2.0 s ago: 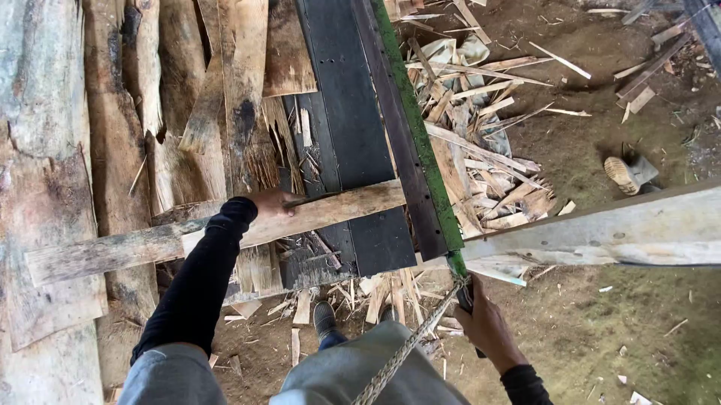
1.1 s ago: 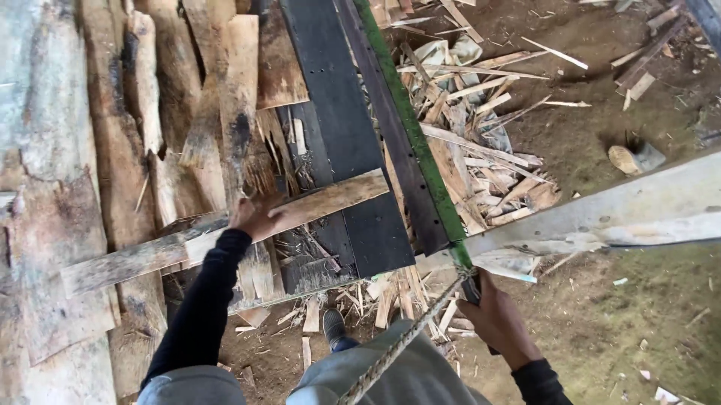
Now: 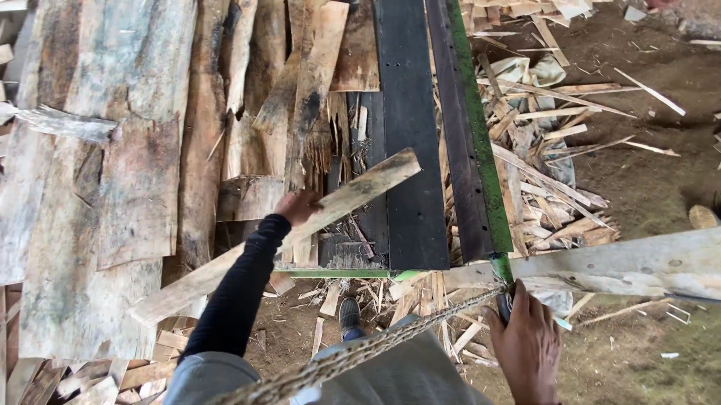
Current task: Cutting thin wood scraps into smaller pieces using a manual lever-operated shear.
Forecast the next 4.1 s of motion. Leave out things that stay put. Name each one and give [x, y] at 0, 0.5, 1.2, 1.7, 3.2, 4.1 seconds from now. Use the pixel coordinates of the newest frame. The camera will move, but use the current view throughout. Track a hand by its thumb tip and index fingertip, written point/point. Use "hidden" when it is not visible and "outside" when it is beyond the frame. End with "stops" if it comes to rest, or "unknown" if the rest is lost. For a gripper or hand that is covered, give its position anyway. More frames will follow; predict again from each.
green shear lever with blade and black handle: [471, 146] [406, 125] stops
long grey-tan wood strip: [254, 250] [294, 161] [357, 281] [360, 223] outside hidden
medium pale wood strip: [338, 205] [262, 74] [282, 190] [291, 216] hidden hidden
left hand: [323, 211]/[319, 206] [286, 135]/[288, 138] [288, 223]/[308, 218] [312, 244]/[311, 243] outside [275, 265]/[256, 251]
right hand: [485, 309]/[521, 280] [344, 315]/[362, 268] [388, 330]/[391, 312] [411, 301]/[420, 278] [238, 332]/[233, 326] [327, 293]/[326, 284]

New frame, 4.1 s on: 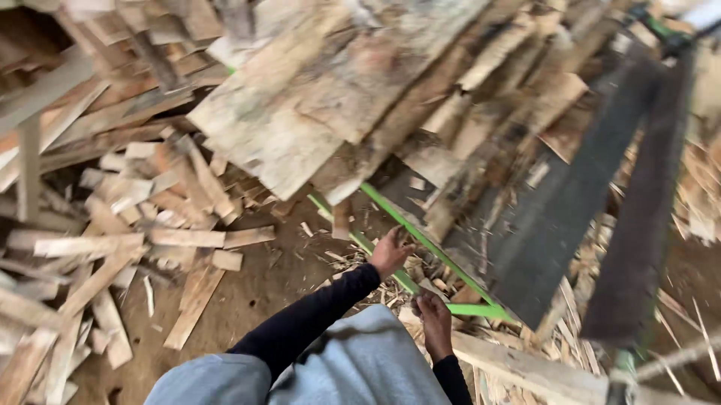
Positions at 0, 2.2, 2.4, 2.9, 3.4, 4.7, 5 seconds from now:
green shear lever with blade and black handle: [648, 214] [648, 214] [648, 214] [648, 214] [675, 287] [636, 266] [605, 266]
short tan wood slat: [552, 107] [523, 188] [505, 257] [533, 284] [514, 288] [520, 272] [522, 274]
left hand: [413, 243]/[404, 220] [481, 246]/[487, 246] [462, 320]/[462, 323] [499, 304]/[491, 303] [495, 296]/[505, 264] [504, 273]/[503, 256] [500, 277]/[509, 249]

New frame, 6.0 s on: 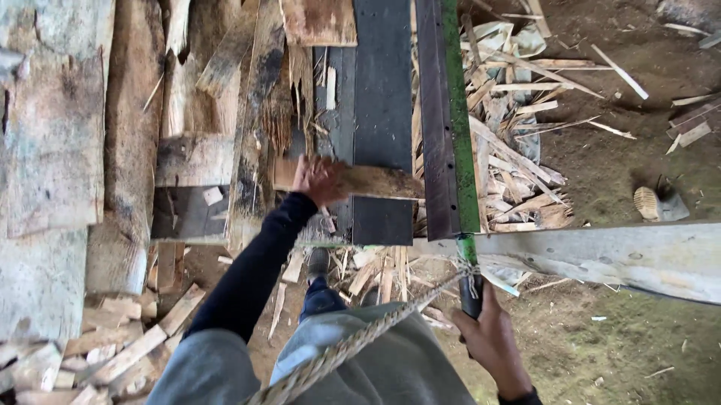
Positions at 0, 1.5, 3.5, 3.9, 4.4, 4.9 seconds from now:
green shear lever with blade and black handle: [447, 135] [426, 137] [421, 115] stops
short tan wood slat: [349, 180] [280, 330] hidden hidden hidden hidden
long wood strip with dark knot: [259, 90] hidden [257, 107] [244, 125] [263, 91] [271, 96]
left hand: [348, 198]/[342, 160] [296, 359]/[296, 334] [246, 225]/[252, 213] [240, 274]/[247, 251] [193, 151]/[253, 145] [281, 132]/[285, 121]
right hand: [451, 306]/[476, 279] [446, 287]/[447, 277] unknown

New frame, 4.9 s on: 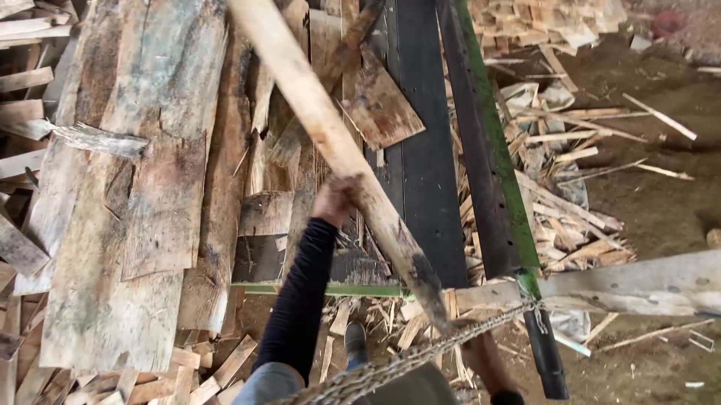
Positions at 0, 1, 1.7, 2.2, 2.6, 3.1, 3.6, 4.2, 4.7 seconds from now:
green shear lever with blade and black handle: [489, 158] [511, 157] [489, 157] [484, 161] [476, 155] [486, 151] stops
long wood strip with dark knot: [338, 152] [295, 200] [283, 191] [388, 213] [383, 212] [380, 200] [320, 251] [418, 183] [443, 185]
left hand: [351, 178]/[353, 169] [373, 203]/[366, 200] [366, 206]/[358, 201] [372, 289]/[372, 281] [358, 309]/[362, 296] [335, 310]/[336, 281] [289, 370]/[293, 338] [405, 261]/[406, 258] [431, 290]/[427, 278]
right hand: [460, 335]/[459, 326] [542, 313]/[554, 302] [514, 316]/[529, 299] [505, 319]/[524, 305] [499, 314]/[519, 304] [416, 292]/[429, 258] [355, 226]/[357, 218] [431, 236]/[449, 217] [521, 313]/[504, 304]

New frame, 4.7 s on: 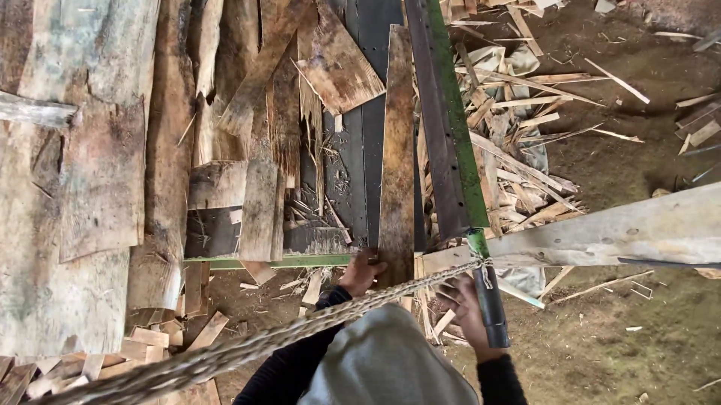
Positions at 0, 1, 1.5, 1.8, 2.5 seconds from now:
green shear lever with blade and black handle: [445, 129] [425, 120] [417, 121] stops
long wood strip with dark knot: [397, 158] [388, 111] [386, 108] [385, 115] [385, 114]
left hand: [385, 265]/[382, 253] [395, 200]/[378, 171] [386, 193]/[375, 167] [389, 194]/[374, 165] [394, 195]/[380, 162]
right hand: [466, 284]/[452, 276] [451, 279]/[464, 261] [441, 277]/[454, 261] [442, 275]/[457, 252] [440, 273]/[460, 250]

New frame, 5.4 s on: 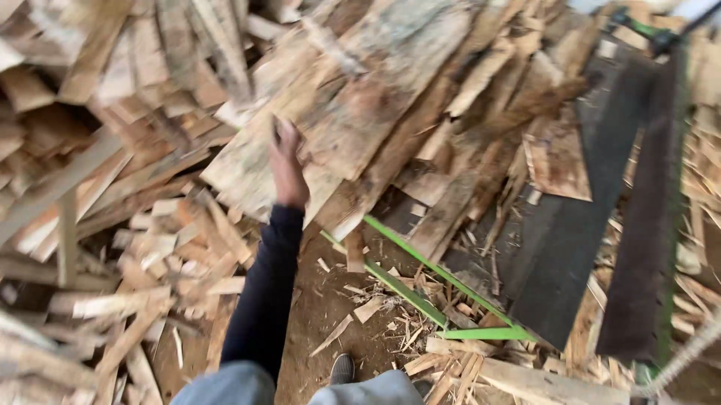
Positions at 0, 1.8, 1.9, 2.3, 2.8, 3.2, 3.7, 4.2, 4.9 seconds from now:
green shear lever with blade and black handle: [648, 214] [648, 214] [648, 214] [648, 214] [648, 214] [636, 285] [602, 274] [599, 277] [593, 276]
wide brown veneer piece with pointed end: [558, 155] [591, 236] [583, 268] [600, 305] [580, 308] [586, 290] [577, 260] [574, 260] [569, 263]
left hand: [290, 129]/[269, 116] [518, 267]/[518, 267] [506, 301]/[505, 303] [521, 332]/[519, 327] [531, 310]/[523, 304] [537, 310]/[541, 271] [538, 283]/[549, 255] [536, 286]/[548, 260] [536, 285]/[533, 263]

